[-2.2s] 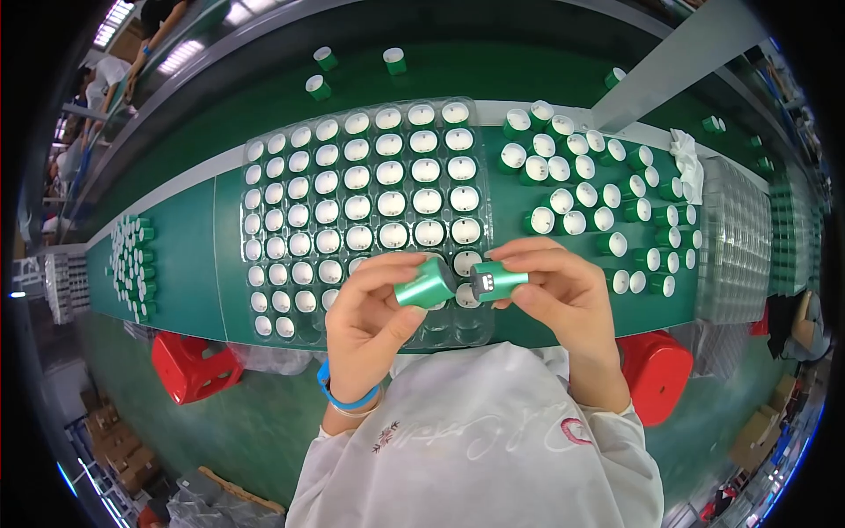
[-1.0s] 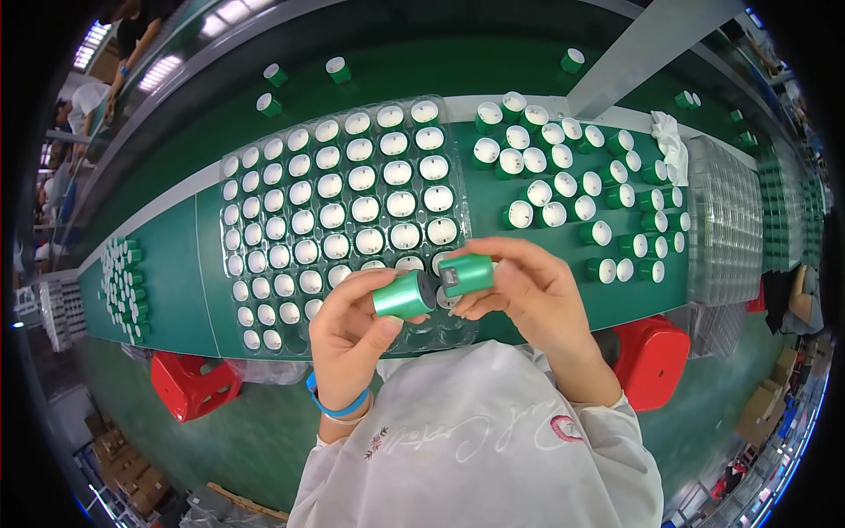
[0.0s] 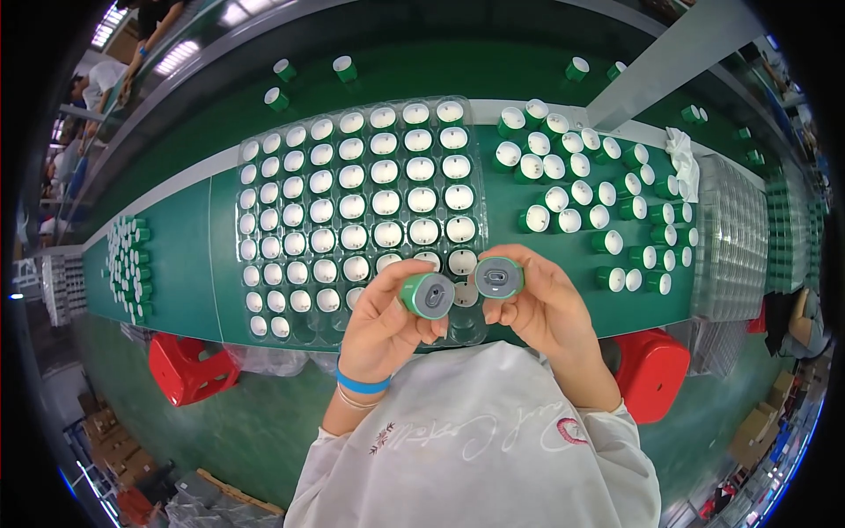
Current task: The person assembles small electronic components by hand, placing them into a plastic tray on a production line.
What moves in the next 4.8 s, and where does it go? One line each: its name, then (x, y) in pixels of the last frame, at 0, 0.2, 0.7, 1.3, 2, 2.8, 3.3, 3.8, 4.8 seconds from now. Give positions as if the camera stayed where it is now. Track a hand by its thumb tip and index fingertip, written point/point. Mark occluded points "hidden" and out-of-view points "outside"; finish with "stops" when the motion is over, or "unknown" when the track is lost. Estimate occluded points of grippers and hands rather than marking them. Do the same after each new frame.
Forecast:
green cylindrical component with white cap: (426, 294) (427, 296) (418, 291) (364, 319) (292, 336) (303, 330) stops
green cylindrical component with white cap: (499, 277) (498, 276) (486, 275) (443, 308) (322, 333) stops
green cylindrical component with white cap: (276, 99) (276, 99) (276, 99) (276, 99) (276, 99) (276, 99) (257, 121) (284, 226) (400, 290)
green cylindrical component with white cap: (345, 67) (345, 67) (345, 67) (345, 67) (345, 67) (345, 67) (351, 106) (367, 181) (479, 268)
left hand: (392, 302)/(423, 259) (386, 299)/(426, 258) (422, 318)/(401, 271) (368, 334)/(352, 303) (315, 346)/(306, 320) (278, 309)/(265, 282) (253, 129)/(246, 101) (263, 247)/(244, 207) (408, 322)/(395, 274)
right hand: (534, 260)/(486, 254) (537, 258)/(490, 247) (489, 308)/(489, 259) (465, 328)/(455, 281) (344, 346)/(326, 320) (332, 314)/(326, 291) (304, 107)/(287, 88) (338, 181)/(320, 153) (493, 304)/(488, 257)

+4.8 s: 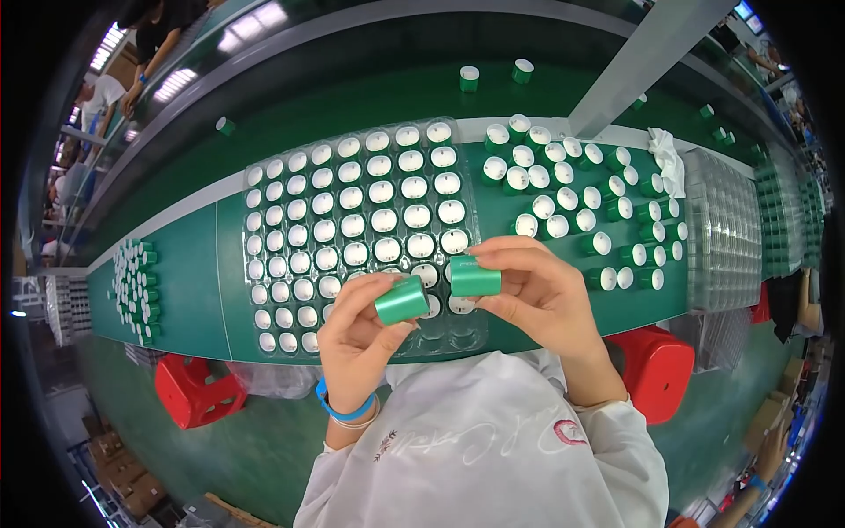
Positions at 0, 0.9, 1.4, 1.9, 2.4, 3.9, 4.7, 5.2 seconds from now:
green cylindrical component with white cap: (400, 301) (406, 295) (410, 302) (399, 301) (356, 348) (364, 343) (364, 343) hidden
green cylindrical component with white cap: (474, 277) (475, 279) (475, 282) (461, 277) (434, 338) (393, 339) (393, 339) hidden
green cylindrical component with white cap: (226, 127) (226, 127) (226, 127) (226, 127) (226, 127) (193, 157) (326, 296) (414, 300)
green cylindrical component with white cap: (522, 71) (522, 71) (522, 71) (522, 71) (522, 71) hidden (425, 257) (495, 285)
left hand: (408, 328)/(393, 283) (387, 313)/(392, 266) (382, 311)/(400, 266) (405, 323)/(387, 284) (362, 366)/(349, 334) (199, 163)/(189, 151) (373, 313)/(345, 265) (418, 318)/(405, 275)
right hand: (486, 307)/(477, 263) (497, 288)/(474, 243) (488, 293)/(478, 244) (470, 303)/(458, 265) (440, 357)/(436, 319) (425, 106)/(422, 83) (463, 274)/(448, 229) (508, 304)/(512, 255)

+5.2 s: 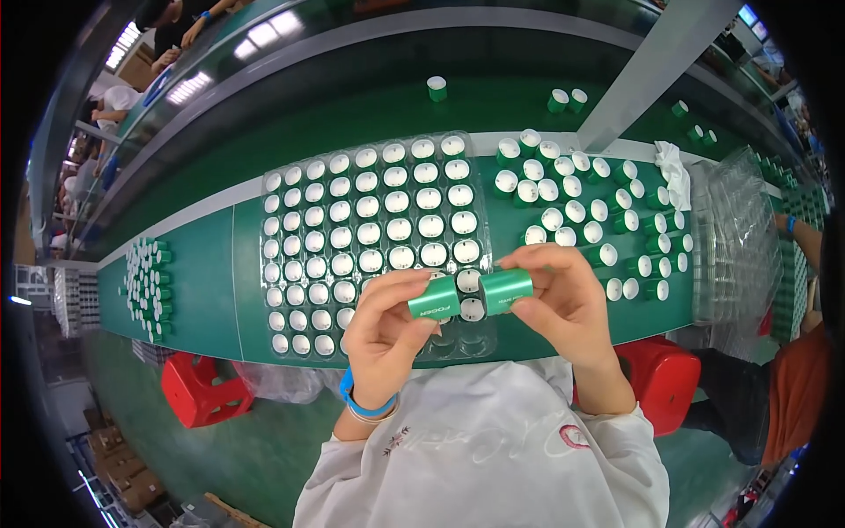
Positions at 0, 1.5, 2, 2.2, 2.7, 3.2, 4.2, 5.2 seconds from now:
green cylindrical component with white cap: (432, 298) (435, 295) (432, 296) (433, 295) (443, 300) (428, 295) (431, 347) (437, 343)
green cylindrical component with white cap: (506, 290) (492, 288) (491, 287) (497, 285) (500, 289) (492, 287) (482, 334) (470, 340)
left hand: (430, 322)/(420, 280) (436, 319)/(421, 273) (428, 323)/(420, 283) (405, 308)/(421, 273) (411, 299)/(439, 262) (441, 322)/(416, 278) (439, 366)/(434, 334) (264, 314)/(255, 308)
right hand: (518, 310)/(522, 263) (500, 320)/(502, 264) (500, 312)/(497, 262) (524, 286)/(493, 259) (529, 281)/(489, 259) (492, 312)/(496, 272) (499, 350)/(485, 331) (491, 312)/(496, 284)

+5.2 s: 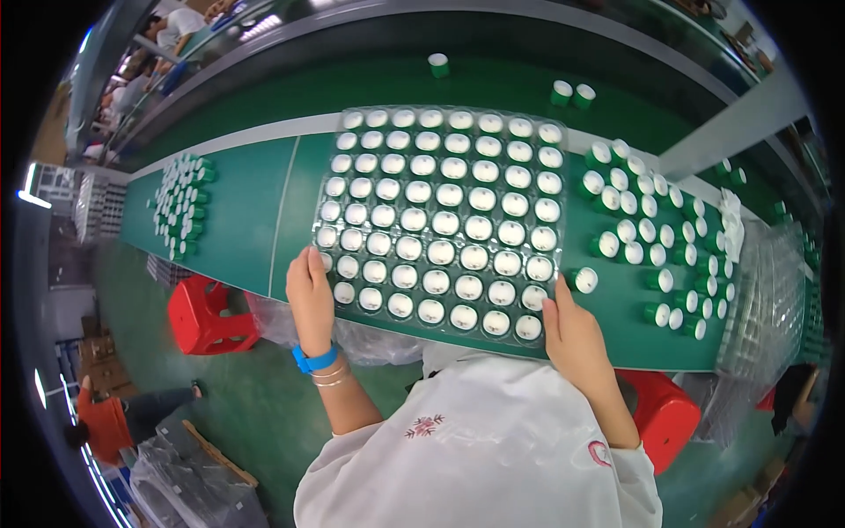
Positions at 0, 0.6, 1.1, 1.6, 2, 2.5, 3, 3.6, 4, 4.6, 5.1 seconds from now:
green cylindrical component with white cap: (371, 298) (269, 278) (222, 270) (221, 268) (221, 268) (221, 268) hidden hidden hidden hidden hidden
green cylindrical component with white cap: (400, 305) (288, 280) (234, 273) (234, 270) (234, 270) (234, 270) hidden hidden hidden hidden hidden
green cylindrical component with white cap: (430, 312) (311, 284) (249, 275) (247, 272) (247, 272) (247, 272) hidden hidden hidden hidden hidden
green cylindrical component with white cap: (463, 317) (331, 289) (263, 277) (262, 275) (262, 275) (262, 275) hidden hidden hidden hidden hidden
green cylindrical component with white cap: (496, 322) (358, 291) (279, 280) stops
green cylindrical component with white cap: (528, 327) (388, 294) (301, 283) stops
clear plastic tray filled with components: (437, 222) (324, 207) (267, 212) stops
empty clear plastic tray: hidden hidden hidden hidden hidden (241, 425) (138, 271) (261, 235) (232, 203) (252, 215) (252, 209)
left hand: (307, 255)/(297, 246) (232, 243)/(242, 248) (202, 242)/(209, 245) (341, 314)/(347, 313) (336, 310)/(340, 303) (286, 472)/(280, 467) (214, 400)/(197, 389) (184, 332)/(181, 303) (189, 325)/(180, 303) (230, 301)/(225, 288) (220, 285)/(206, 274)
right hand: (546, 305)/(554, 279) (412, 273)/(428, 243) (324, 263)/(339, 237) (367, 239)/(366, 242) (354, 241)/(358, 244) (343, 236)/(349, 242) (225, 232)/(215, 161) (261, 113)/(243, 86) (286, 74)/(288, 51) (309, 110)/(311, 100) (322, 115)/(317, 98)

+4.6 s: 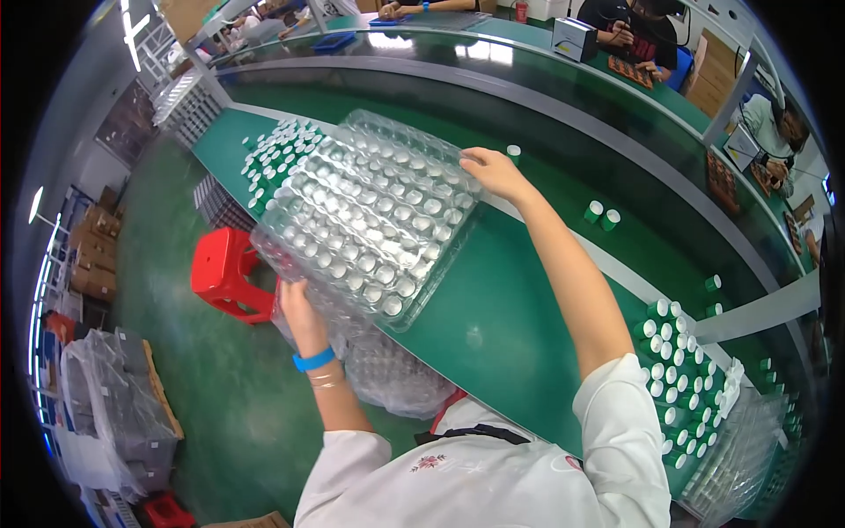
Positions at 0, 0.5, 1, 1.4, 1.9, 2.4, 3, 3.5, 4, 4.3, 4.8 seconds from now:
green cylindrical component with white cap: (512, 154) (512, 154) (512, 154) (512, 154) (512, 154) (555, 135) (605, 377) (600, 374) (594, 368) stops
green cylindrical component with white cap: (610, 219) (610, 219) (610, 219) (610, 219) (587, 196) (601, 188) (651, 395) (658, 387) (647, 381) stops
empty clear plastic tray: (367, 222) (369, 216) (377, 227) (385, 217) stops
left hand: (301, 282)/(302, 267) (297, 262)/(286, 243) (300, 186)/(301, 170) (307, 175)/(310, 159) (475, 147)/(484, 125) (541, 144)/(533, 121) (594, 397)/(611, 352) (592, 386)/(607, 353) (589, 385)/(602, 349) (584, 387)/(598, 353) (586, 380)/(596, 350)
right hand: (461, 164)/(462, 155) (472, 176)/(471, 157) (389, 312)/(402, 305) (387, 309)/(399, 300) (575, 211)/(577, 182) (566, 209)/(570, 187) (624, 417)/(648, 382) (625, 410)/(647, 379) (616, 408)/(635, 379) (615, 411)/(631, 384) (606, 406)/(624, 377)

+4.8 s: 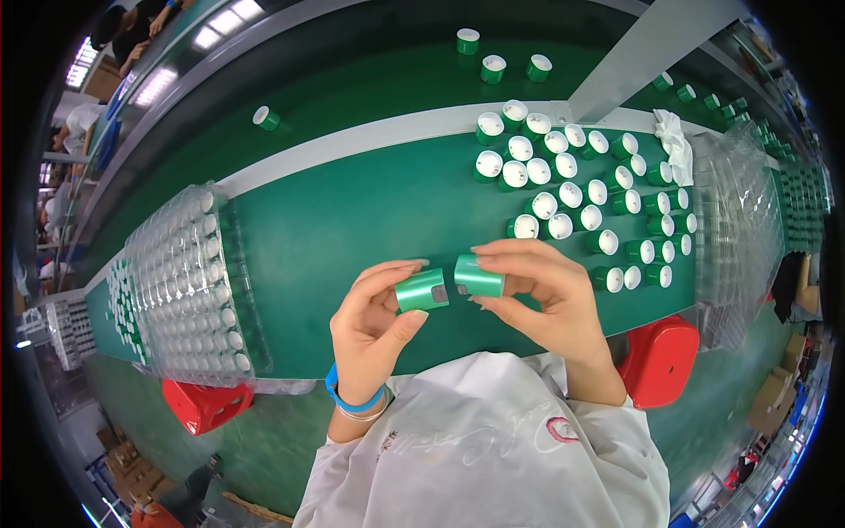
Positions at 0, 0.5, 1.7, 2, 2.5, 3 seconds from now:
green cylindrical component with white cap: (421, 290) (415, 283) (406, 267) (401, 280) (379, 282) (238, 316)
green cylindrical component with white cap: (479, 275) (483, 260) (480, 256) (474, 260) (452, 267) (271, 245)
left hand: (422, 311)/(406, 268) (424, 305)/(402, 264) (378, 283)/(395, 255) (400, 304)/(385, 261) (384, 299)/(354, 260) (257, 326)/(221, 299)
right hand: (489, 310)/(481, 264) (482, 286)/(482, 242) (490, 278)/(486, 229) (475, 288)/(484, 234) (467, 290)/(449, 249) (313, 244)/(285, 210)

